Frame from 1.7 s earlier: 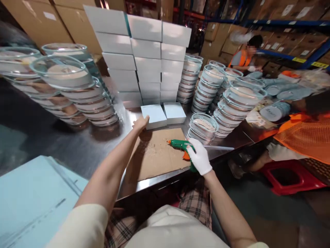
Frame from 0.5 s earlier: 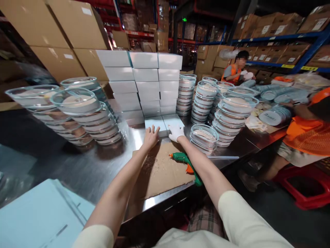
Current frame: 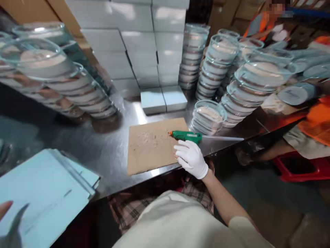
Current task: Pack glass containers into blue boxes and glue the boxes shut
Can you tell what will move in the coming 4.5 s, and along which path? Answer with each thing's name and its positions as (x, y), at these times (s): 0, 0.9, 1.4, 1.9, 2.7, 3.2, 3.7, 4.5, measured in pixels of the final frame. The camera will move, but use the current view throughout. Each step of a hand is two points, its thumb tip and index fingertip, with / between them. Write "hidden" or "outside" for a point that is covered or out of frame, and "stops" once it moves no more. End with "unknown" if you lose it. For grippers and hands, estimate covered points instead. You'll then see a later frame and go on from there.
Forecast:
green hot glue gun: (188, 138) (188, 138) (188, 138) (188, 138) (199, 135) (185, 174) (187, 164) (181, 139)
light blue box: (41, 200) (152, 196) (145, 179) (160, 180) (156, 181) (157, 186) (159, 185) (162, 185)
right hand: (177, 156)/(174, 156) (164, 195)/(158, 190) (175, 190)/(184, 154) (176, 166)/(183, 148) (195, 148)/(202, 149) (174, 187)/(181, 185) (178, 176)/(185, 177) (168, 152)/(171, 145)

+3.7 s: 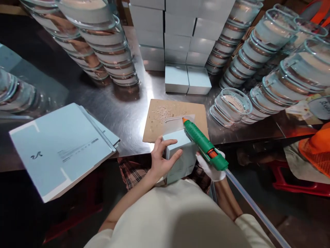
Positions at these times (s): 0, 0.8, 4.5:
green hot glue gun: (205, 145) (205, 123) (205, 123)
light blue box: (179, 156) (182, 157) (132, 129)
left hand: (180, 150)/(175, 143) (175, 154)/(171, 146) (183, 140)/(175, 136)
right hand: (195, 154)/(200, 156) (192, 130)/(192, 125) (226, 136)/(226, 134)

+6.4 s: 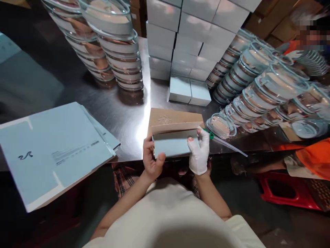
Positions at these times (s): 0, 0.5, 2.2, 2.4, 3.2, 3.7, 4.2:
green hot glue gun: (208, 133) (201, 135) hidden (214, 151) (202, 134) stops
light blue box: (175, 141) (170, 142) (179, 162) (180, 159) (180, 165) (177, 169) (178, 142)
left hand: (162, 155)/(159, 145) (168, 161)/(161, 146) (181, 157)/(177, 150) (176, 156)/(172, 150) (175, 159)/(168, 151) (171, 156)/(168, 154) (167, 154)/(150, 128)
right hand: (189, 140)/(195, 128) (205, 142)/(208, 145) unknown

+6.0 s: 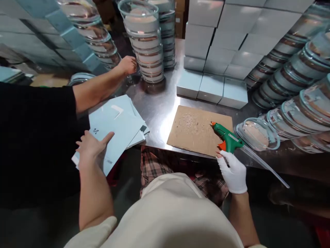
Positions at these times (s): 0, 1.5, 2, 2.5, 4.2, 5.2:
light blue box: (111, 134) (187, 180) (201, 160) (200, 166) (197, 165) (197, 170)
left hand: (114, 133)/(86, 132) (172, 191)/(182, 164) (185, 179)/(181, 155) (187, 175)/(189, 159) (193, 159)/(190, 151) (185, 160)/(178, 142)
right hand: (218, 156)/(216, 152) (221, 188)/(192, 181) (203, 170)/(209, 152) (216, 166)/(218, 157) unknown

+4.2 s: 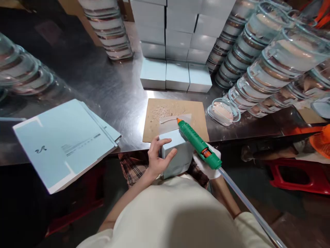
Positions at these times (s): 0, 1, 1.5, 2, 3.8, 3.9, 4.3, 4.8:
green hot glue gun: hidden (203, 120) (203, 120) (203, 120) (203, 120) (203, 120) (204, 124) (216, 115)
light blue box: (177, 153) (177, 158) (174, 155) (171, 141) (173, 134) (172, 133) (171, 133) (170, 150)
left hand: (174, 149)/(169, 142) (166, 152)/(154, 137) (156, 146)/(155, 143) (165, 150)/(148, 127) (161, 152)/(156, 139) (162, 151)/(159, 140) (169, 151)/(160, 138) (162, 146)/(156, 139)

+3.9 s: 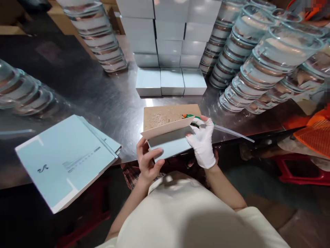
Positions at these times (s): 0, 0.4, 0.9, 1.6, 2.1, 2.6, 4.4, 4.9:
green hot glue gun: (193, 118) (202, 126) (213, 117) (213, 124) (213, 129) (194, 119) (194, 119) (187, 117)
light blue box: (170, 140) (170, 140) (170, 156) (178, 154) (175, 154) (177, 157) hidden (193, 72)
left hand: (162, 160)/(158, 148) (168, 159)/(159, 147) (162, 154)/(155, 148) (177, 151)/(171, 144) (169, 152)/(162, 145) (166, 155)/(160, 148) (50, 159)/(9, 165) (51, 154)/outside
right hand: (191, 131)/(198, 118) (203, 137)/(209, 134) (212, 128)/(218, 126) unknown

